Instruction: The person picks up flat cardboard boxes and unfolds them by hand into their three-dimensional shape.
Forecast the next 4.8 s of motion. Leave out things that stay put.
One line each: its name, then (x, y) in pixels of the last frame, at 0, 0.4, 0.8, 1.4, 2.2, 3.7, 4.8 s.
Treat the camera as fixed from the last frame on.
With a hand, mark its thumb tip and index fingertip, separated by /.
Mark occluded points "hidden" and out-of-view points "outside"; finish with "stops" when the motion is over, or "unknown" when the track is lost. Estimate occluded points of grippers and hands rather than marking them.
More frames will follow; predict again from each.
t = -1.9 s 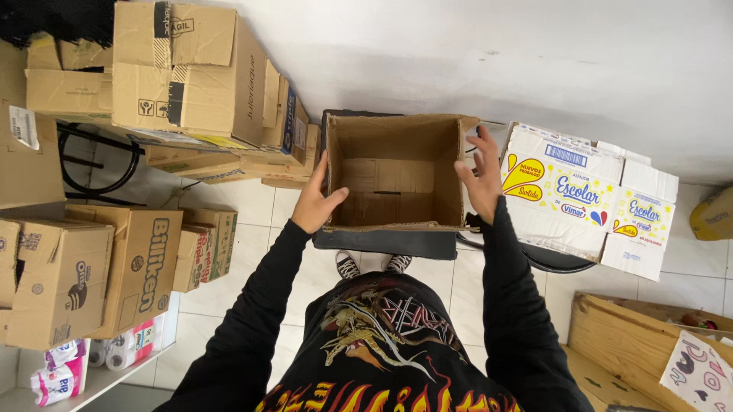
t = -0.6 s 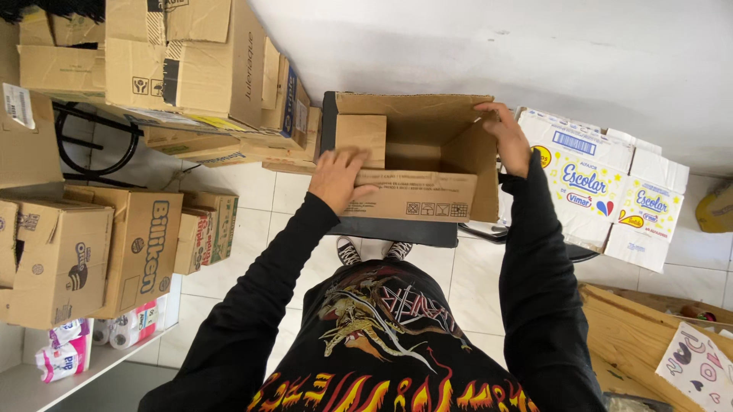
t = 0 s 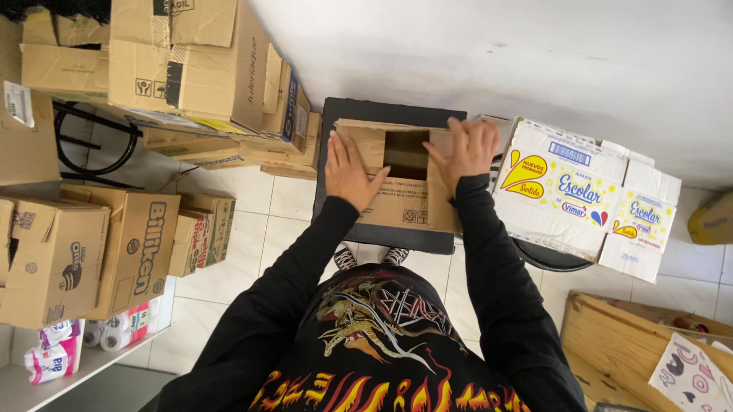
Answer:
brown cardboard box with black 7 logo: (396, 175) (402, 172) (403, 175) (397, 179) (401, 183) (152, 243) (59, 225)
left hand: (389, 171)/(348, 136) (384, 161)/(358, 128) (363, 149)/(348, 138) (363, 151)/(346, 132) (356, 189)/(329, 160) outside outside
right hand: (425, 140)/(451, 117) (431, 151)/(430, 139) (430, 163)/(428, 145) (417, 185)/(422, 158) (448, 203)/(467, 180) (35, 265)/(35, 214) outside

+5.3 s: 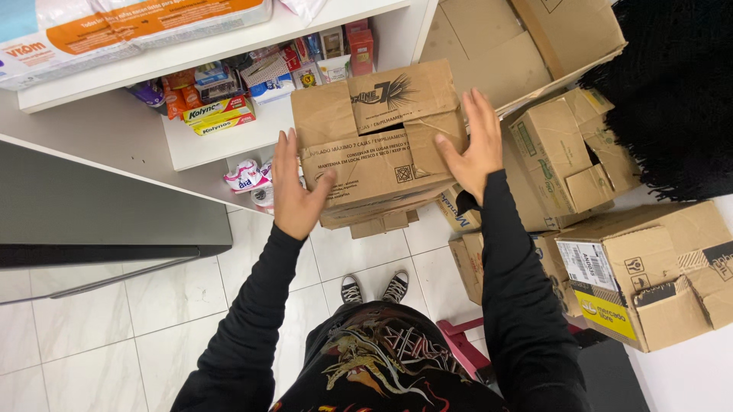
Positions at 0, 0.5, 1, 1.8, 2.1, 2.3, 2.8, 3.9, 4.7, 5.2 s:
brown cardboard box with black 7 logo: (378, 137) (358, 154) stops
left hand: (332, 172)/(291, 128) (379, 212)/(360, 162) (474, 322)/(480, 272) outside outside outside outside outside outside outside
right hand: (438, 137)/(463, 92) (426, 184)/(451, 133) (478, 305)/(512, 274) outside outside outside outside outside outside outside

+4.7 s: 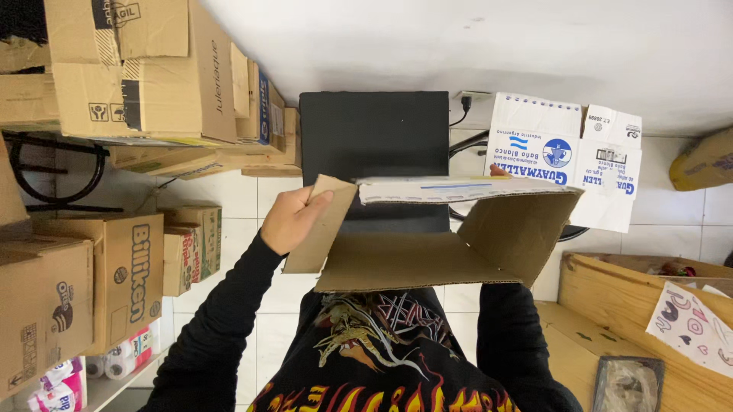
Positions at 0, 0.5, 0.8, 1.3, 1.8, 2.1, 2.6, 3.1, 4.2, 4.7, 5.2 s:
white and yellow Escolar cardboard box: (424, 235) (398, 203) (395, 199) (404, 183) (394, 186) (388, 185) (391, 188) (393, 188) (389, 197) (393, 190) (393, 191)
left hand: (324, 194)/(317, 215) (315, 178)/(314, 195) (337, 189)/(311, 161) (374, 233)/(362, 198) (362, 199)/(343, 161) (367, 180)/(324, 148) (329, 174)/(320, 158) (357, 176)/(319, 158) (343, 196)/(326, 183) (351, 222)/(333, 179) (372, 236)/(364, 212)
right hand: (545, 187)/(525, 180) (491, 183)/(477, 164) (473, 185)/(455, 170) (473, 171)/(460, 148) (448, 172)/(481, 136) (433, 171)/(437, 170) (439, 177)/(440, 177) (450, 174)/(470, 155) (462, 185)/(464, 174) (450, 180)/(447, 154) (451, 175)/(448, 159)

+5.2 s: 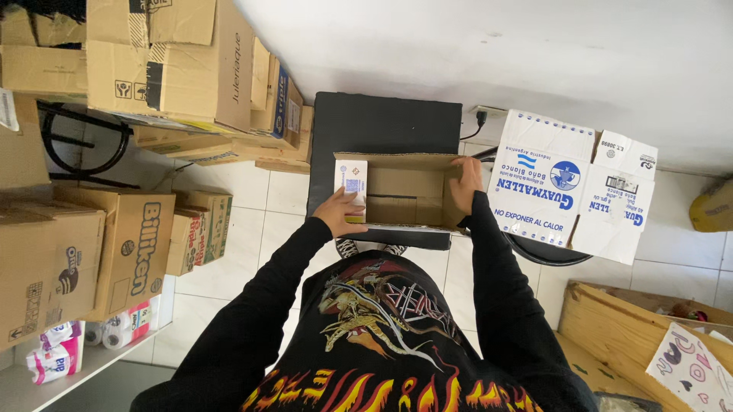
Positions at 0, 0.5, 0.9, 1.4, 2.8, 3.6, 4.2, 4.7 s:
white and yellow Escolar cardboard box: (397, 192) (394, 198) (389, 195) (389, 195) (379, 180) outside outside outside
left hand: (368, 232)/(364, 208) (359, 209)/(353, 180) (370, 195)/(334, 167) (345, 183)/(331, 166) (332, 199)/(300, 165) (9, 226)/outside outside outside
right hand: (454, 180)/(453, 163) (457, 186)/(469, 157) (423, 187)/(418, 173) (416, 190)/(413, 174) (443, 207)/(468, 181) (203, 232)/(222, 159) outside outside

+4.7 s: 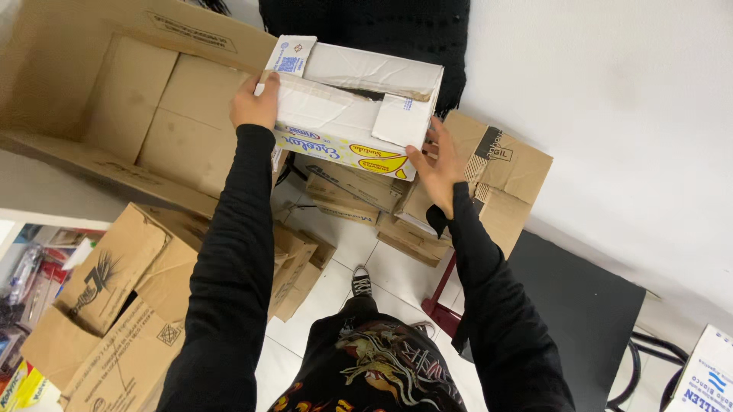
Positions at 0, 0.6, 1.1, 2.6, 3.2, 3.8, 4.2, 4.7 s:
white and yellow Escolar cardboard box: (349, 103) (363, 104) (365, 114) (334, 118) stops
white and blue Guaymallen cardboard box: (707, 375) (707, 375) (707, 375) (707, 375) (707, 375) (705, 405) outside outside
left hand: (273, 74)/(262, 74) (300, 74)/(288, 73) (315, 85)/(299, 73) (470, 193)/(464, 159) outside outside/(614, 373) outside outside
right hand: (411, 147)/(434, 120) (402, 151)/(434, 121) (400, 156)/(413, 127) (473, 249)/(507, 216) outside outside outside outside

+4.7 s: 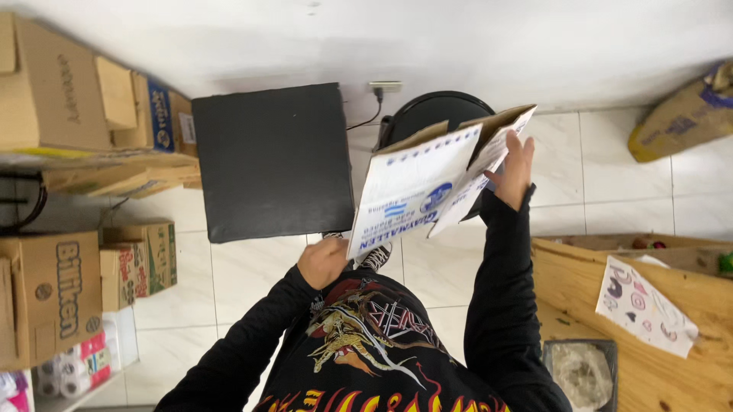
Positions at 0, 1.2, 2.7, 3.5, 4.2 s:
white and blue Guaymallen cardboard box: (433, 181) (306, 161) (278, 176) (269, 176) (259, 180)
left hand: (348, 249)/(345, 252) (163, 315)/(205, 221) (220, 204)/(206, 172) (243, 251)/(228, 204) (238, 207)/(214, 178)
right hand: (510, 130)/(532, 137) (308, 165)/(309, 141) (267, 144)/(264, 130) (280, 140)/(255, 120) (239, 139)/(241, 123)

